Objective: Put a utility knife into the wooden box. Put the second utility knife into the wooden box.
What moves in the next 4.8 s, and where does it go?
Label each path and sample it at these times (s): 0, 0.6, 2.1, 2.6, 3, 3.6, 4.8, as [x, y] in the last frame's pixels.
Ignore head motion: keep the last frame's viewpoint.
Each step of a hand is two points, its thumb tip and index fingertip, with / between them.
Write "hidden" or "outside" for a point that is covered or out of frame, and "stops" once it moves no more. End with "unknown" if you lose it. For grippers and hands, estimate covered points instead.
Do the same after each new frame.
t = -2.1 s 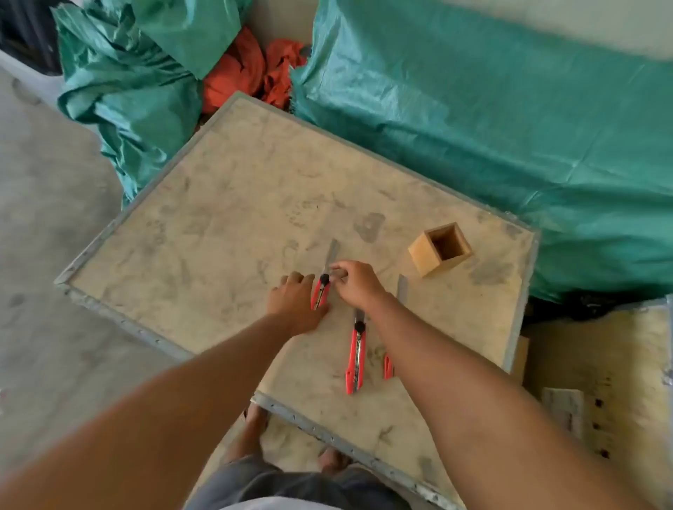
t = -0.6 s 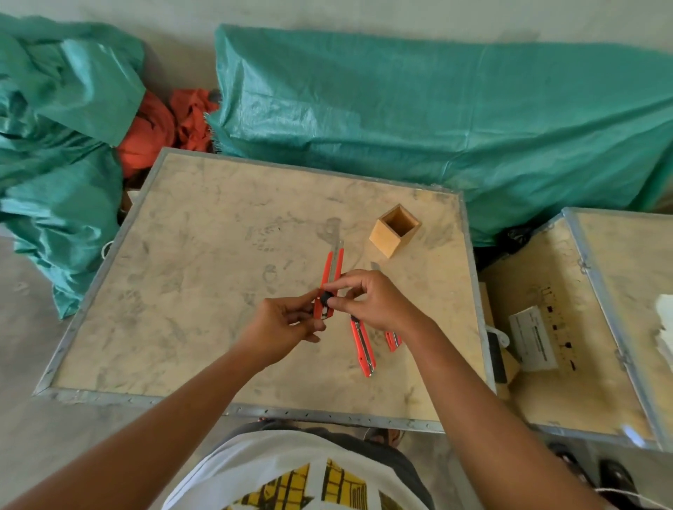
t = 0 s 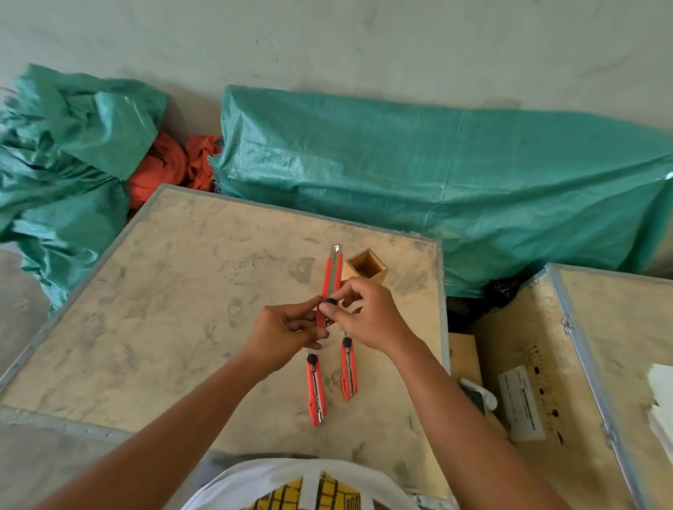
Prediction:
red utility knife: [330, 286] [369, 266] [370, 261] stops
red utility knife: [316, 388] [316, 388] [316, 388] [315, 387] [314, 376] [344, 310] [368, 281]
left hand: [321, 335]/[324, 301] [356, 305]/[360, 275] [338, 322]/[314, 293] [331, 416]/[311, 389] [324, 406]/[310, 371] [344, 349]/[337, 313] [364, 323]/[363, 288]
right hand: [323, 306]/[332, 300] [375, 265]/[374, 254] [359, 294]/[354, 286] [314, 366]/[307, 353] [314, 349]/[313, 343] [349, 303]/[342, 293] [367, 302]/[366, 288]

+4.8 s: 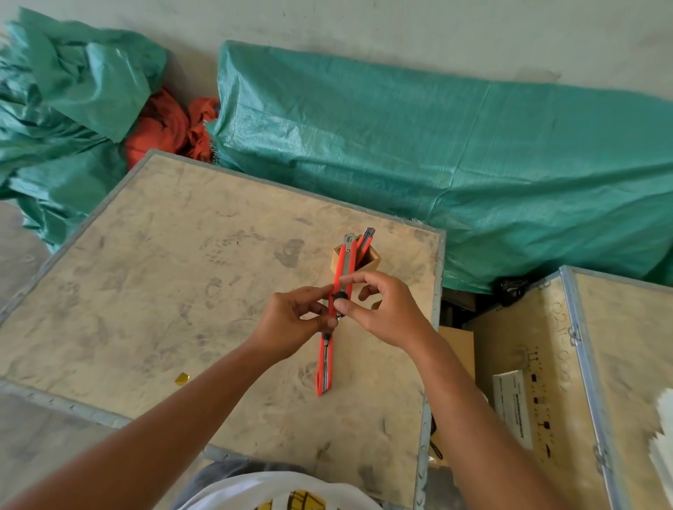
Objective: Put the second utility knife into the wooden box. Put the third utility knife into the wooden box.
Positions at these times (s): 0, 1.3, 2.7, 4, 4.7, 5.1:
red utility knife: [343, 278] [370, 243] [363, 247] stops
red utility knife: [325, 363] [325, 363] [326, 361] [337, 346] [341, 324] [335, 307]
left hand: [333, 324]/[336, 286] [355, 273]/[345, 240] [324, 396]/[321, 359] [323, 393]/[327, 358] [321, 388]/[328, 350] [315, 375]/[325, 338]
right hand: [336, 303]/[339, 286] [376, 253]/[374, 240] [329, 342]/[326, 327] [344, 341]/[335, 328] [334, 364]/[331, 345] [321, 351]/[334, 336]

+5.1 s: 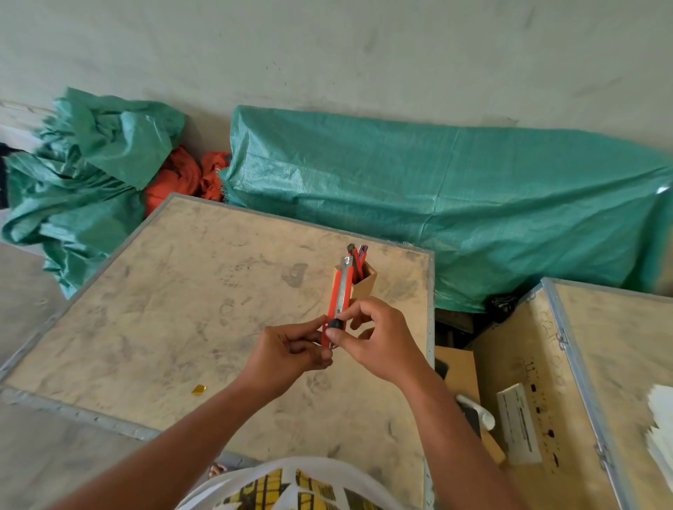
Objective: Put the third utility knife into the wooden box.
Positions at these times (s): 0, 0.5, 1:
red utility knife: [339, 301] [348, 302] [372, 268]
left hand: [325, 354]/[332, 320] [335, 354]/[341, 322] [354, 304]/[349, 281]
right hand: [329, 331]/[339, 319] [336, 325]/[352, 323] [371, 280]/[368, 264]

